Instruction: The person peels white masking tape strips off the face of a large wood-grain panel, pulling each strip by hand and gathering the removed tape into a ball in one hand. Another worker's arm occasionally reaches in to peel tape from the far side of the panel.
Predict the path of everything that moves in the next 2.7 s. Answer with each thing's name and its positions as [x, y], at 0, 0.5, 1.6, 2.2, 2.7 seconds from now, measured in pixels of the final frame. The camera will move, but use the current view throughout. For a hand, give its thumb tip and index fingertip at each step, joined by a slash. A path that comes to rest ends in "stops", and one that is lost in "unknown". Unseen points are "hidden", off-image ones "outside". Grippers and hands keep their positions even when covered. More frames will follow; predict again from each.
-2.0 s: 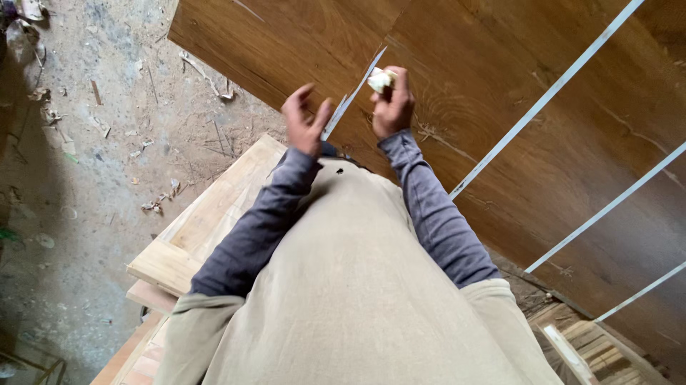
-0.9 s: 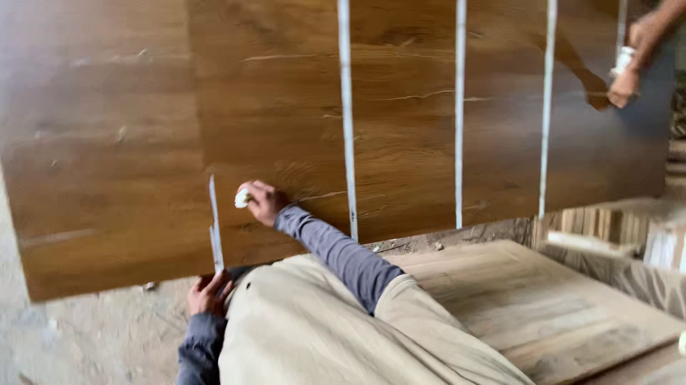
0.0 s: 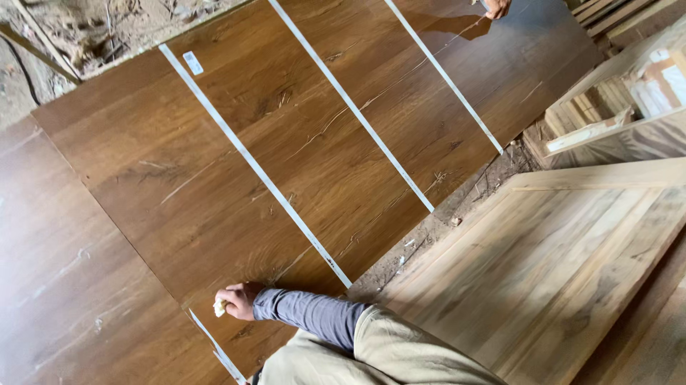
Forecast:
crumpled ball of white masking tape: [220, 307] [221, 316] [228, 298] [238, 320] [221, 315]
short torn strip of white masking tape: [215, 346] [215, 346] [215, 331] [195, 323] [190, 314]
left hand: [247, 351]/[251, 353] [244, 363]/[249, 366] [207, 357]/[216, 361] [206, 336]/[221, 333] [206, 330]/[225, 323]
right hand: [222, 308]/[215, 304] [221, 315]/[215, 312] [228, 300]/[223, 304] [215, 320]/[225, 318] [222, 319]/[211, 319]

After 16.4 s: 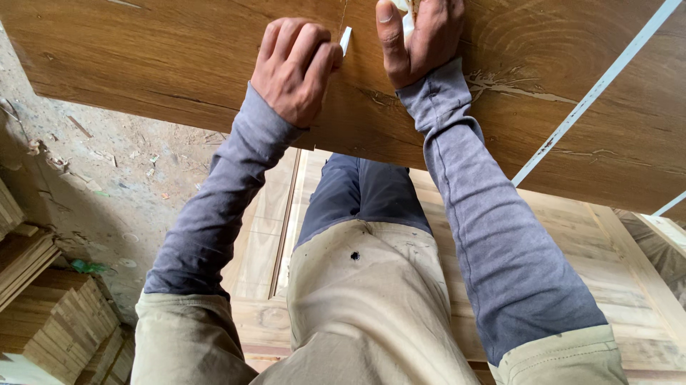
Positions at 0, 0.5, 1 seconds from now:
short torn strip of white masking tape: [344, 42] [338, 76] [325, 127]
left hand: [327, 67]/[328, 57] [322, 114]/[322, 99] [301, 148]/[299, 133]

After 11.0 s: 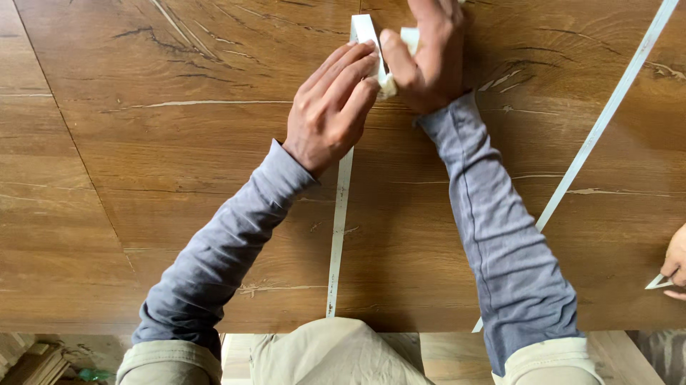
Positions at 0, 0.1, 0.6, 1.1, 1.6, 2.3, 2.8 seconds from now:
crumpled ball of white masking tape: hidden [407, 62] [367, 104] [356, 111] [360, 171] [383, 213] [388, 185]
long strip of white masking tape: [345, 166] [344, 173] [341, 187] [342, 186] [341, 201] [344, 188] [343, 190]
left hand: [368, 87]/[367, 78] [367, 98]/[364, 91] [358, 128]/[356, 112] [352, 86]/[358, 49] [363, 128]/[362, 108] [300, 144]/[322, 129] [360, 105]/[360, 79]

